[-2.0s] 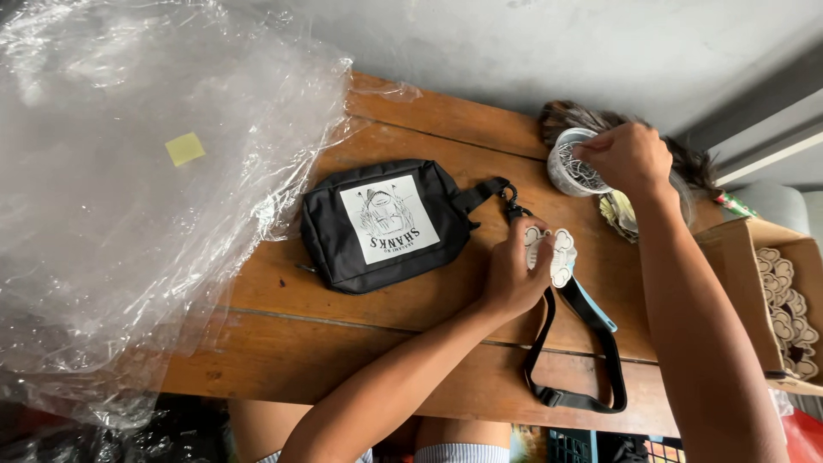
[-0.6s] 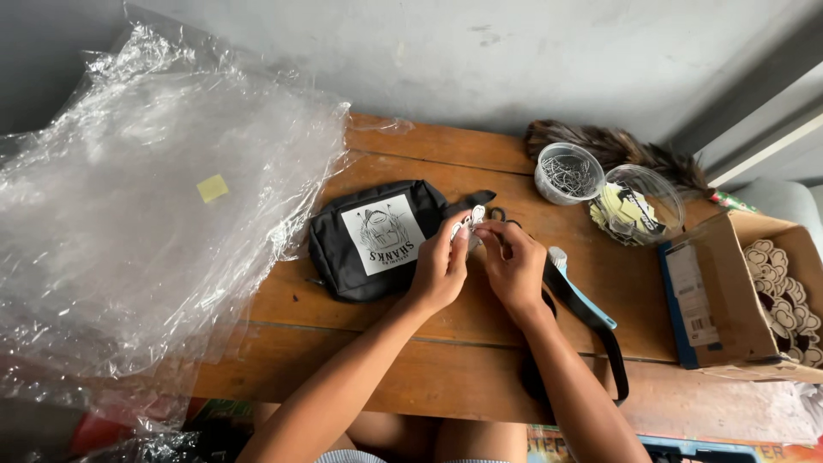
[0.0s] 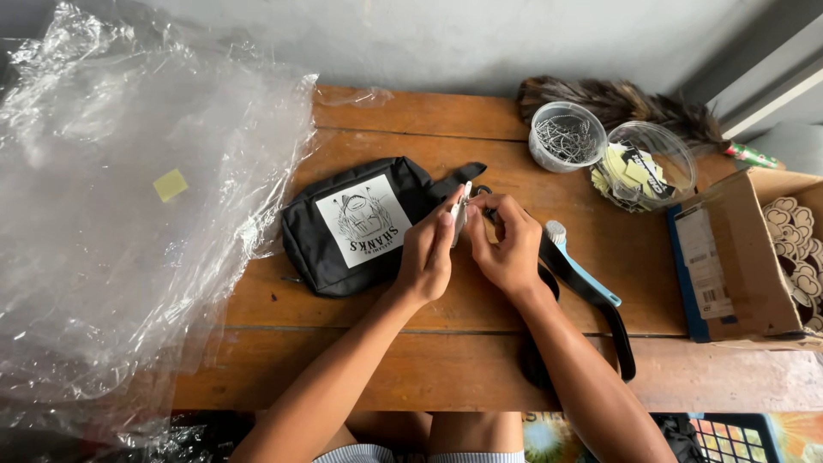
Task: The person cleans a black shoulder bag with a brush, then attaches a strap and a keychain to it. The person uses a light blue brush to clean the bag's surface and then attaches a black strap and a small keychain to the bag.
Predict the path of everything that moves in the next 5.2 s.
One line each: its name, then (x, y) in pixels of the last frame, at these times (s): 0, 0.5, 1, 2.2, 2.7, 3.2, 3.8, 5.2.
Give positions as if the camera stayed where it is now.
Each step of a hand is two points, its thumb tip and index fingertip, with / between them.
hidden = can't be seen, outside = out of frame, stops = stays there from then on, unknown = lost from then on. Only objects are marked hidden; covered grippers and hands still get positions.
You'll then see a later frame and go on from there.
skull-and-crossbones keychain tag: (460, 213) (465, 215) (469, 210) (472, 216) (463, 229) (461, 240) hidden hidden
metal safety pin: (467, 203) (473, 204) (479, 201) (475, 207) (468, 213) (451, 214) hidden (316, 293)
left hand: (445, 211)/(465, 185) (455, 215)/(468, 191) (460, 209)/(471, 185) (471, 216)/(472, 203) (458, 216)/(462, 208) (438, 208)/(439, 201) (458, 222)/(460, 214) (300, 291)/(287, 281)
right hand: (475, 208)/(476, 209) (478, 209)/(479, 209) (480, 204)/(482, 203) (477, 207)/(478, 212) (478, 216)/(475, 208) (466, 224)/(471, 212) (469, 235)/(471, 234) (331, 300)/(346, 294)

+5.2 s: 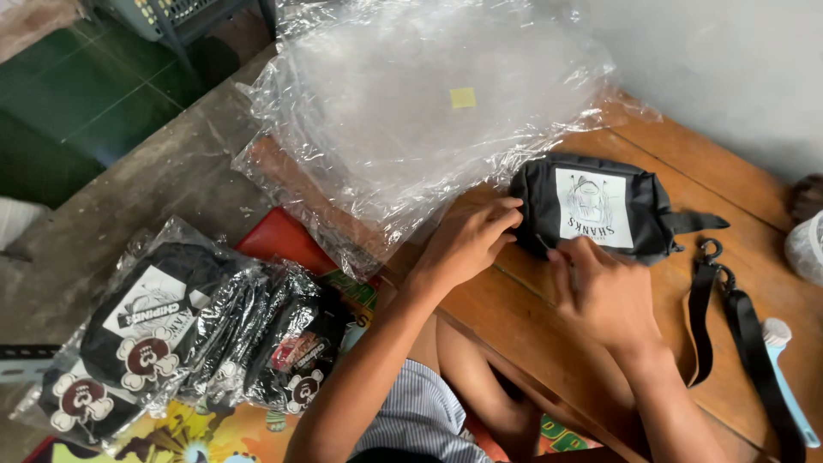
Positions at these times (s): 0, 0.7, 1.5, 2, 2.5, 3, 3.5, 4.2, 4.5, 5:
black shoulder bag with white label: (592, 208) (603, 204) (611, 198) (610, 195) (616, 189) (638, 192) (623, 202) (615, 209) stops
skull-and-crossbones keychain tag: hidden (625, 252) (609, 248) (613, 244) (614, 234) (623, 267) stops
metal safety pin: (543, 243) (537, 227) (536, 233) (538, 234) (542, 234) (577, 232) (587, 237) stops
left hand: (514, 234)/(517, 220) (515, 224)/(529, 225) (515, 226)/(521, 226) (522, 229)/(524, 225) (530, 223)/(529, 225) (567, 225)/(565, 230) (579, 231)/(580, 234) (580, 232)/(582, 234) (585, 230)/(587, 238) (593, 240)/(595, 239)
right hand: (554, 256)/(567, 259) (555, 238)/(561, 240) (553, 240)/(552, 238) (556, 236)/(553, 241) (556, 233)/(557, 237) (586, 231)/(592, 232) (598, 240)/(596, 236) (600, 247)/(596, 243) stops

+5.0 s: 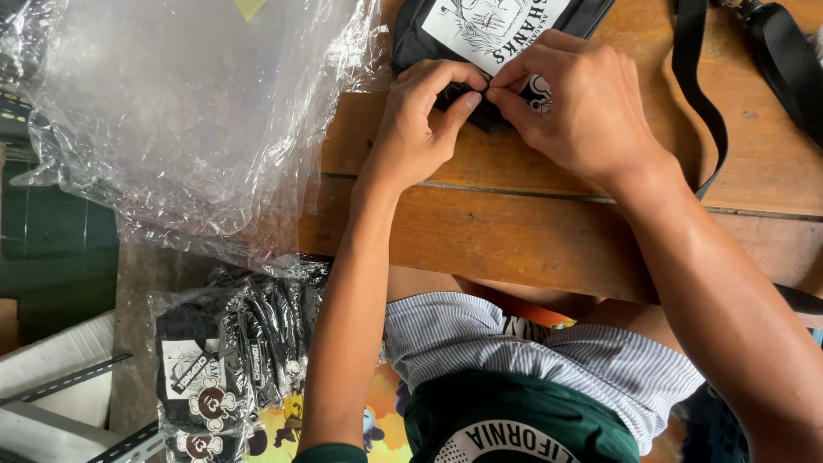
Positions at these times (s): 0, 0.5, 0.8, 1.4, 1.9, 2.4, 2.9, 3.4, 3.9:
black shoulder bag with white label: (498, 31) (491, 40) (490, 43) (487, 47) (483, 44) stops
skull-and-crossbones keychain tag: (540, 93) (537, 98) (540, 95) (539, 98) (534, 101) (534, 101) (551, 104) (594, 84) (586, 77)
metal safety pin: (487, 86) (487, 95) (488, 92) (485, 96) (478, 100) (477, 103) (475, 104) stops
left hand: (477, 93)/(480, 89) (474, 92)/(481, 93) (475, 90)/(482, 92) (475, 96)/(480, 93) (465, 99)/(465, 98) (465, 103)/(465, 98) (462, 106)/(463, 104) (452, 104)/(460, 102) (454, 105)/(459, 108)
right hand: (498, 92)/(499, 86) (499, 98)/(497, 95) (495, 101)/(498, 93) (497, 100)/(492, 91) (494, 100)/(485, 99) (483, 102)/(483, 97) (490, 100)/(485, 102) (489, 105)/(483, 101) (479, 106)/(478, 103)

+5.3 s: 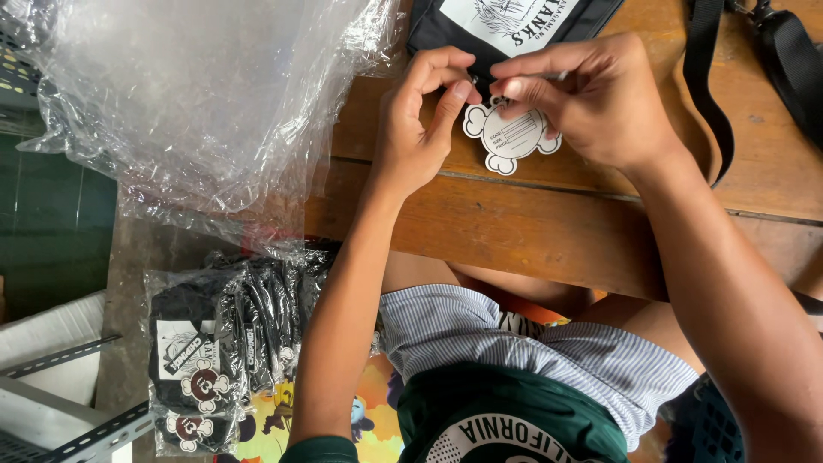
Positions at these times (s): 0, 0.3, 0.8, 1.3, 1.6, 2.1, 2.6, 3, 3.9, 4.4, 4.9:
metal safety pin: (498, 94) (509, 67) (488, 64) (479, 83) (477, 85) (485, 85) (470, 83) (465, 78) (468, 81) (474, 78) (477, 75)
left hand: (465, 82)/(470, 62) (466, 83)/(471, 64) (475, 86)/(478, 67) (461, 70)/(472, 68) (472, 79)/(461, 59) (473, 84)/(477, 83) (466, 84)/(477, 74) (461, 81)/(467, 66) (464, 82)/(458, 50) (470, 85)/(465, 53) (469, 86)/(473, 78)
right hand: (502, 86)/(495, 70) (505, 90)/(492, 85) (493, 83)/(499, 81) (483, 92)/(485, 81) (479, 95)/(481, 84) (481, 93)/(482, 72) (483, 85)/(491, 83) (491, 90)/(472, 93) (486, 96)/(470, 77) (481, 92)/(483, 71) (484, 93)/(493, 38)

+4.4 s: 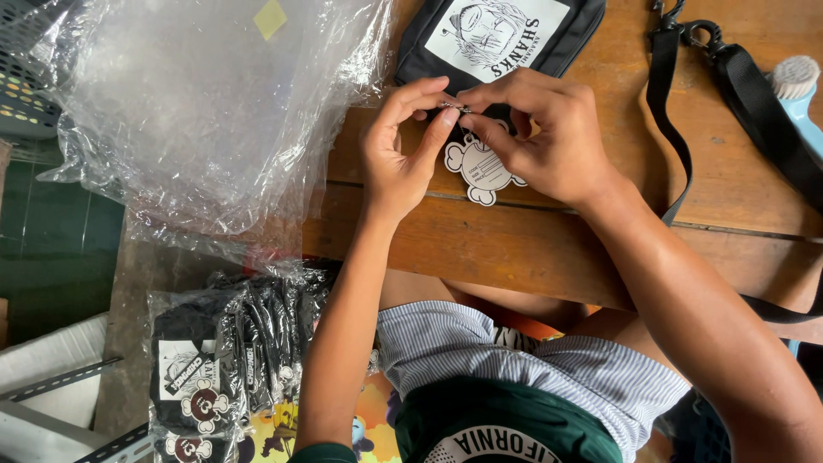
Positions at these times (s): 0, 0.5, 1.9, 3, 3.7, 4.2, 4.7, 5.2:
skull-and-crossbones keychain tag: (484, 165) (484, 164) (476, 161) (471, 161) (462, 163) (463, 162) (470, 164) (470, 163)
metal safety pin: (455, 108) (458, 105) (463, 114) (448, 115) (439, 110) (446, 111) (469, 116) (472, 116)
left hand: (452, 115)/(446, 86) (452, 115)/(456, 108) (452, 114)/(461, 111) (442, 109)/(456, 123) (437, 104)/(450, 111) (445, 107)/(461, 114) (462, 115)/(467, 113) (465, 118)/(471, 116)
right hand: (462, 120)/(463, 102) (466, 121)/(471, 73) (461, 129)/(464, 86) (471, 130)/(455, 134) (473, 124)/(449, 135) (461, 129)/(454, 123) (485, 130)/(491, 85) (483, 121)/(472, 81)

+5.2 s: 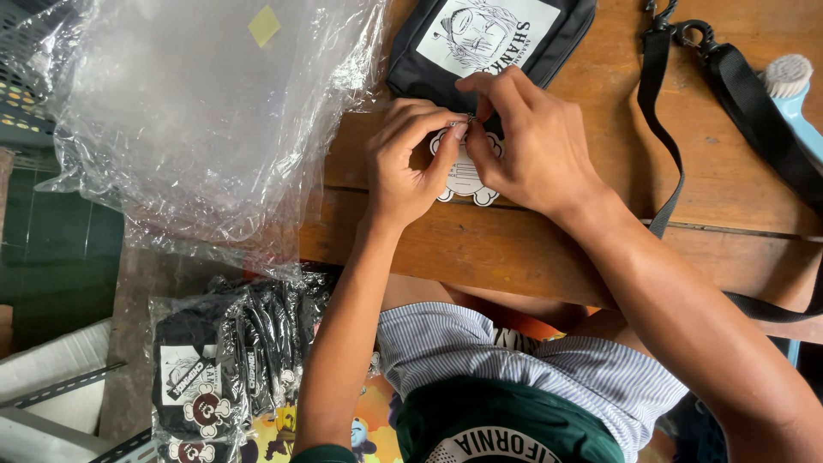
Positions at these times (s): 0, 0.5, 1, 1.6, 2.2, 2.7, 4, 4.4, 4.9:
metal safety pin: (464, 121) (463, 115) (456, 114) (452, 122) (449, 117) (456, 115) (456, 105) (453, 116) (451, 124)
left hand: (457, 123)/(462, 121) (456, 121)/(456, 116) (449, 117)/(451, 113) (452, 126)/(452, 120) (441, 120)/(450, 115) (451, 122)/(451, 107) (440, 116)/(449, 101) (443, 116)/(446, 111) (450, 116)/(444, 111)
right hand: (475, 125)/(464, 85) (471, 116)/(473, 116) (461, 115)/(458, 105) (460, 118)/(458, 119) (457, 121)/(454, 118) (468, 113)/(466, 113) (478, 117)/(468, 109) (470, 111)/(458, 111) (462, 129)/(465, 125)

